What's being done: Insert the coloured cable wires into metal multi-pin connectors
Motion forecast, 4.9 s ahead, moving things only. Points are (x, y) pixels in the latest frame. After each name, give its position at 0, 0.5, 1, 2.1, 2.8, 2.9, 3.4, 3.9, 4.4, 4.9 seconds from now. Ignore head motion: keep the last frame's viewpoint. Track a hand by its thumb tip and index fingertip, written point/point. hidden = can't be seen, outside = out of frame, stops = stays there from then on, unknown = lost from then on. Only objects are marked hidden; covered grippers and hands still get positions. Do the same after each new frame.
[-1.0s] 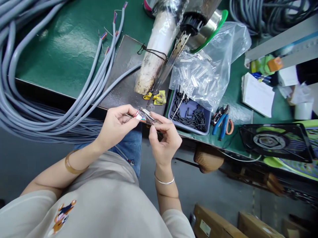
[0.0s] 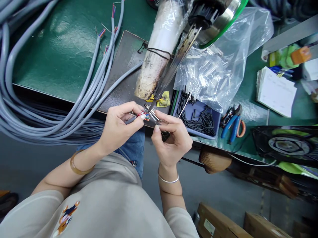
right hand: (155, 126)/(155, 130) (154, 125)/(153, 130) (153, 123)/(152, 126) (150, 124)/(152, 129) (150, 121)/(152, 124) (151, 121)/(152, 126) (150, 122)/(151, 126) (151, 118)/(152, 122) (151, 120)/(152, 125) (179, 133)/(188, 127)

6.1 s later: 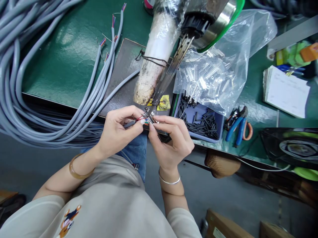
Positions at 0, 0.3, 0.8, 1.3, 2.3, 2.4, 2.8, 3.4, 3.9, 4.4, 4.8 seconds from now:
metal multi-pin connector: (150, 117) (149, 118) (149, 116) (148, 117) (147, 123) (147, 122) (149, 117) stops
thin solder wire: (187, 107) (188, 112) (187, 106) (187, 112) (181, 113) (183, 114) (185, 111) (184, 110) (185, 107) (184, 107) (182, 109)
left hand: (145, 121)/(142, 126) (145, 121)/(141, 125) (144, 120)/(142, 124) (144, 121)/(140, 125) (144, 128)/(139, 129) (144, 127)/(140, 128) (146, 121)/(140, 124) (145, 118)/(141, 122) (146, 117)/(141, 122) (143, 120)/(140, 123) (142, 121)/(139, 124)
right hand: (151, 124)/(152, 128) (151, 127)/(152, 132) (150, 123)/(151, 128) (148, 127)/(147, 132) (152, 134)/(153, 136) (151, 131)/(152, 136) (153, 127)/(152, 132) (151, 127)/(152, 131) (151, 124)/(150, 128) (150, 124)/(150, 130) (148, 127)/(149, 134)

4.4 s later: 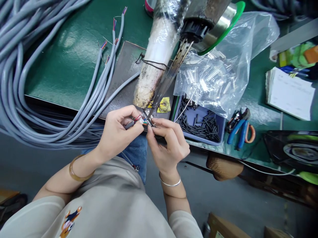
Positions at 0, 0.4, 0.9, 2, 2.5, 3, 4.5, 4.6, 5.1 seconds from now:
metal multi-pin connector: (149, 118) (148, 119) (149, 127) (136, 137) (136, 135) (142, 127) (145, 125) (146, 128) (144, 127)
grey cable with coloured wires: (135, 121) (134, 121) (135, 136) (124, 139) (124, 138) (128, 134) (132, 129) (131, 129) (130, 131)
thin solder wire: (184, 110) (182, 112) (182, 116) (179, 128) (174, 119) (175, 118) (179, 111) (180, 116) (173, 114)
left hand: (143, 123)/(140, 126) (142, 124)/(139, 127) (144, 138)/(141, 127) (138, 142)/(132, 140) (138, 144)/(129, 139) (139, 135)/(137, 135) (145, 130)/(140, 129) (145, 131)/(138, 131) (140, 132)/(135, 131)
right hand: (150, 127)/(150, 132) (148, 130)/(148, 136) (154, 135)/(155, 140) (167, 150)/(167, 141) (142, 138)/(143, 141) (147, 135)/(146, 137) (156, 130)/(156, 132) (169, 135)/(170, 134) (149, 136)/(150, 138)

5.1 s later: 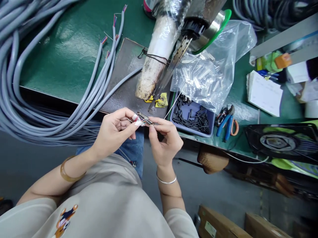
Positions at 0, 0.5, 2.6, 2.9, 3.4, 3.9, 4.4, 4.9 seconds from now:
metal multi-pin connector: (145, 119) (149, 109) (145, 124) (147, 120) (149, 109) (147, 110) stops
grey cable with coloured wires: (132, 122) (136, 114) (131, 127) (133, 126) (135, 114) (135, 115) (137, 116) (138, 118)
thin solder wire: (172, 106) (182, 103) hidden (176, 107) (182, 102) (181, 101) (180, 100) (178, 103)
left hand: (142, 123)/(137, 123) (143, 114)/(140, 115) (142, 127)/(136, 127) (145, 126)/(141, 126) (142, 114)/(143, 115) (142, 116)/(143, 115) (140, 114)/(145, 118) (140, 116)/(145, 120)
right hand: (150, 127)/(151, 129) (153, 120)/(154, 125) unknown

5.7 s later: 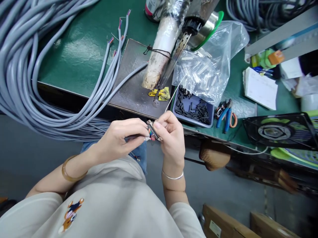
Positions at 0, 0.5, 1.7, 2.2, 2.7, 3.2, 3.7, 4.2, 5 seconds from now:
metal multi-pin connector: (154, 130) (145, 120) (150, 115) (150, 116) (150, 115) (150, 113) (158, 124) (155, 127) (151, 115)
grey cable with coloured wires: (144, 134) (139, 125) (142, 118) (141, 118) (143, 117) (142, 116) (144, 121) (144, 125) (140, 117)
thin solder wire: (170, 100) (181, 114) (181, 106) (181, 104) (181, 104) (180, 103) (182, 99) (180, 98) (177, 103)
left hand: (148, 137)/(149, 140) (153, 131)/(143, 127) (151, 120)/(143, 117) (146, 123)/(142, 121) (152, 122)/(142, 119) (152, 119)/(144, 118) (152, 119)/(144, 119) (147, 126)/(147, 128) (149, 118)/(140, 118)
right hand: (152, 122)/(157, 127) (149, 129)/(147, 126) (155, 123)/(156, 125) (155, 123)/(157, 123) (156, 122)/(156, 123) (156, 121)/(157, 121) (155, 127)/(158, 131) (158, 118)/(161, 123) (156, 124)/(157, 124)

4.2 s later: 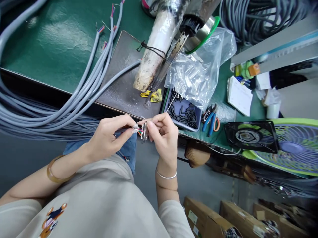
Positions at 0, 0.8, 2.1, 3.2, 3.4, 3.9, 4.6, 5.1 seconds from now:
metal multi-pin connector: (145, 132) (141, 117) (143, 128) (144, 118) (144, 117) (142, 114) (131, 120) (144, 123)
grey cable with coloured wires: (134, 129) (130, 120) (130, 125) (132, 126) (132, 125) (130, 118) (120, 122) (129, 123)
thin solder wire: (172, 102) (169, 107) (171, 103) (181, 112) (162, 119) (173, 106) (164, 111) (174, 107)
left hand: (136, 130)/(137, 132) (139, 122)/(130, 120) (142, 120)/(132, 119) (140, 130)/(137, 132) (141, 129)/(137, 128) (138, 124)/(132, 120) (121, 128)/(116, 127) (134, 127)/(130, 124)
right hand: (148, 122)/(152, 126) (146, 127)/(148, 129) (147, 120)/(149, 125) (181, 134)/(188, 130) (166, 126)/(172, 124) (147, 125)/(147, 127) (132, 135)/(133, 141) (145, 129)/(148, 131)

